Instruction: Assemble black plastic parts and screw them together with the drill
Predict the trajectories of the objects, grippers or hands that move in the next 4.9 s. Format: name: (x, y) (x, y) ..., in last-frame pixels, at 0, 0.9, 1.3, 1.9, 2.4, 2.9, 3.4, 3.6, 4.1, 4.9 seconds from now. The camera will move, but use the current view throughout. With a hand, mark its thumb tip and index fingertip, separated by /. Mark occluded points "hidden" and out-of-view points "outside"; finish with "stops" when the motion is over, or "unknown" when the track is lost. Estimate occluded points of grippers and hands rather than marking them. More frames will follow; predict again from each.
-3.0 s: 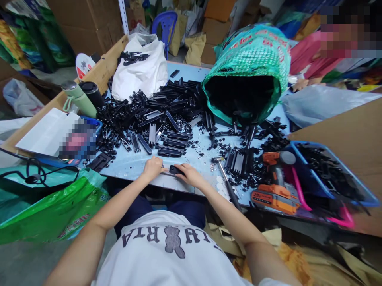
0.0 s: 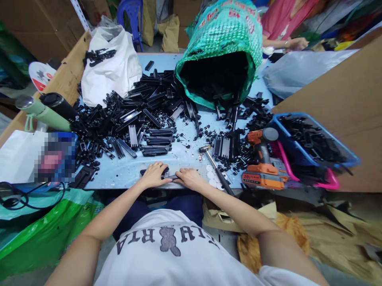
black slotted plastic housing: (152, 172) (166, 171) (166, 171) (164, 172) (165, 173) (166, 172) (171, 171) (171, 173) (183, 228) (156, 164)
black slotted plastic housing: (152, 119) (152, 119) (152, 119) (152, 119) (152, 119) (152, 119) (152, 119) (152, 119) (152, 119) (147, 113)
left hand: (170, 180)/(168, 168) (181, 145)/(184, 144) (158, 153)/(160, 151) (152, 170)/(153, 167) (157, 174)/(158, 166) (176, 180)/(174, 168) (171, 180)/(171, 167) (168, 169)/(163, 169) (154, 210)/(169, 210) (126, 149)/(120, 148)
right hand: (174, 181)/(179, 177) (186, 173)/(188, 168) (187, 147)/(185, 145) (180, 170)/(177, 169) (178, 171)/(176, 170) (181, 178)/(176, 170) (182, 176)/(186, 168) (178, 178)/(186, 172) (173, 203)/(173, 203) (150, 118)/(150, 113)

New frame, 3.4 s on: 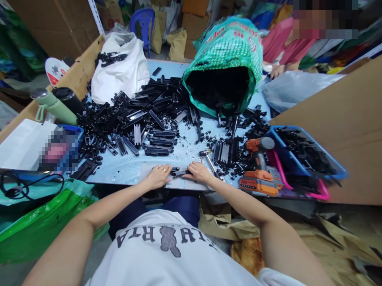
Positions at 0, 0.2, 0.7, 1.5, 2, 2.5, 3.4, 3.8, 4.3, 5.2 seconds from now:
black slotted plastic housing: (172, 172) (171, 174) (183, 223) (159, 163) stops
black slotted plastic housing: (156, 119) (156, 119) (156, 119) (152, 114) (162, 148) (164, 176) (161, 156) (162, 153) stops
short black plastic arm: hidden hidden hidden hidden hidden (106, 151) (153, 160) (155, 154) stops
left hand: (171, 180)/(172, 168) (170, 169)/(164, 169) (159, 200)/(171, 204) (130, 147)/(124, 145) (115, 152)/(107, 155) (110, 153)/(104, 151) (154, 164)/(157, 153) (156, 160)/(158, 147) unknown
right hand: (182, 176)/(186, 170) (178, 178)/(186, 173) (176, 197)/(174, 199) (154, 120)/(155, 115) (159, 151)/(157, 144) (166, 181)/(164, 172) (164, 163)/(160, 150) (162, 162)/(161, 146) (165, 155)/(161, 145) (164, 157)/(162, 146)

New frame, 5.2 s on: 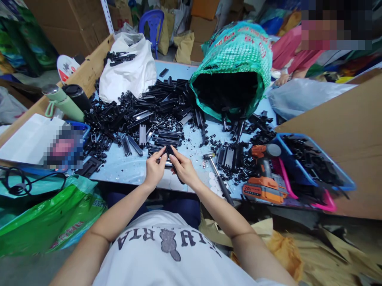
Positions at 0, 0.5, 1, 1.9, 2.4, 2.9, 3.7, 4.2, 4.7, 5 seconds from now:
black slotted plastic housing: (169, 152) (174, 156) (177, 157) (166, 175) (165, 178) (157, 174) (158, 176) (159, 173) stops
short black plastic arm: (161, 156) (165, 157) (169, 159) hidden hidden hidden hidden hidden (154, 182) (154, 182)
long black forked plastic strip: hidden hidden hidden (205, 122) (205, 131) (177, 181) (183, 180) stops
left hand: (166, 154)/(166, 147) (167, 158)/(171, 148) (171, 163)/(173, 150) (161, 176)/(159, 164) (172, 180)/(174, 175) (176, 186)/(174, 171) (178, 186)/(177, 172) (178, 171)/(179, 162) (167, 131)/(168, 128) (168, 124)/(169, 124)
right hand: (170, 158)/(169, 146) (173, 165)/(176, 148) (177, 166)/(179, 149) (192, 138)/(194, 133) (207, 139)/(209, 138) (180, 185)/(183, 182) (191, 179)/(189, 170) unknown

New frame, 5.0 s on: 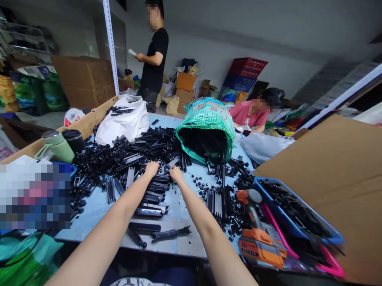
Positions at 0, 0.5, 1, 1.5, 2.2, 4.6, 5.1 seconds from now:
orange cordless drill: (258, 229) (258, 229) (258, 229) (258, 229) (258, 229) hidden (166, 171)
long black forked plastic strip: (171, 234) (171, 234) (171, 234) (171, 234) (163, 235) hidden hidden
left hand: (157, 167)/(158, 167) (152, 166)/(153, 163) (137, 188)/(137, 186) (128, 222)/(129, 218) (138, 234)/(141, 222) (175, 202)/(165, 185) (175, 205)/(165, 185)
right hand: (169, 175)/(169, 173) (170, 171)/(171, 170) (173, 188)/(174, 186) (162, 223)/(162, 224) (161, 239)/(157, 227) unknown

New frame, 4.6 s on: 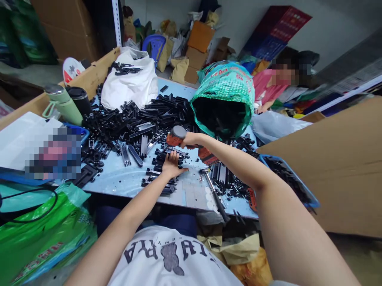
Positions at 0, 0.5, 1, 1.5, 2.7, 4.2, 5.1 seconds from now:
orange cordless drill: hidden (181, 141) (176, 149) (174, 161) hidden (204, 162) (200, 185)
left hand: (188, 169)/(178, 155) (188, 171)/(177, 155) (187, 174)/(175, 158) (184, 184)/(174, 167) (179, 164)/(174, 154) (178, 179)/(172, 166) (172, 194)/(169, 176)

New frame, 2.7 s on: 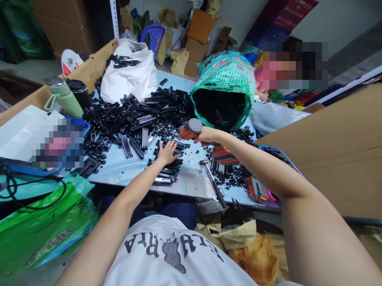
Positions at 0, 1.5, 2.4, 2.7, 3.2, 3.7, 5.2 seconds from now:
orange cordless drill: hidden (204, 151) (201, 171) (211, 181) (255, 179) (251, 180) (251, 180)
bunch of assembled black plastic parts: (168, 163) (168, 163) (168, 163) (168, 163) (168, 163) (170, 161) outside
left hand: (180, 155)/(175, 145) (179, 169)/(173, 156) (173, 183)/(170, 167) (173, 183)/(170, 166) (175, 184)/(171, 167) (156, 179)/(154, 177) outside

